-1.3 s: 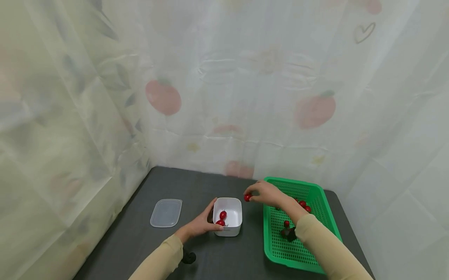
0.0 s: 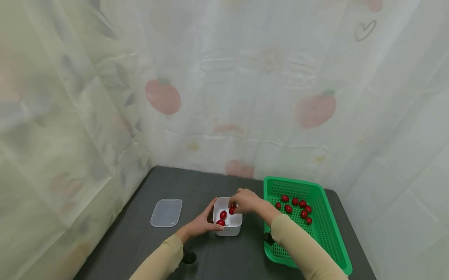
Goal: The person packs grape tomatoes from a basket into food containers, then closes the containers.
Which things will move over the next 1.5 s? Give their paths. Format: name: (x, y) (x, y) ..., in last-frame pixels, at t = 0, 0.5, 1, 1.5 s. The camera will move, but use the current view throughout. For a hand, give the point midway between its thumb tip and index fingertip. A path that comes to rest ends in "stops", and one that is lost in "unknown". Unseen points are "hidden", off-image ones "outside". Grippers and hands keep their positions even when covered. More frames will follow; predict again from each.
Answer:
red grape tomato: (232, 211) (232, 216) (233, 226) (233, 226)
right hand: (227, 212) (228, 217) (228, 215) (236, 205)

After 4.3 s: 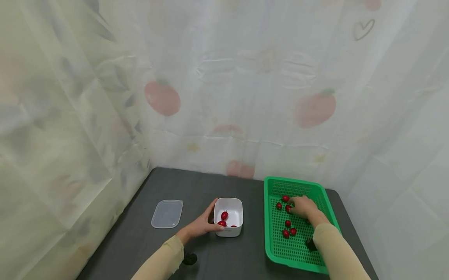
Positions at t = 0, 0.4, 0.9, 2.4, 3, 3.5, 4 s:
red grape tomato: (288, 209) (289, 211) (289, 213) (290, 208) (285, 196) (270, 193) (255, 193)
right hand: (285, 208) (285, 211) (284, 215) (285, 209) (280, 198) (265, 195) (250, 195)

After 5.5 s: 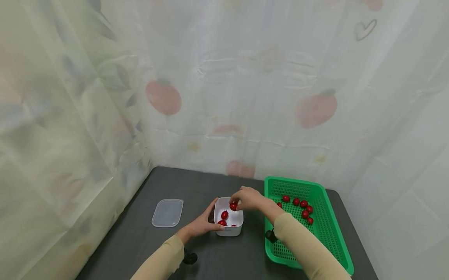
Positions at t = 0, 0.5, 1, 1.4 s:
red grape tomato: (234, 206) (232, 212) (231, 222) (231, 222)

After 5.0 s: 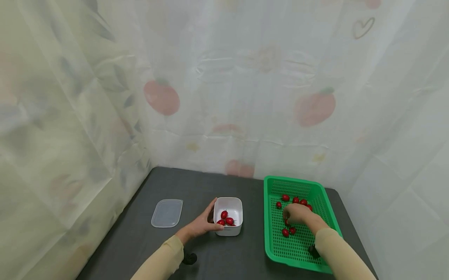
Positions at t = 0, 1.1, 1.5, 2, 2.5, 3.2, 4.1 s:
small red grape tomato: (288, 222) (286, 223) (286, 222) (284, 215) (282, 208) (265, 198) (241, 199)
right hand: (282, 223) (282, 223) (282, 223) (279, 215) (277, 209) (259, 199) (235, 200)

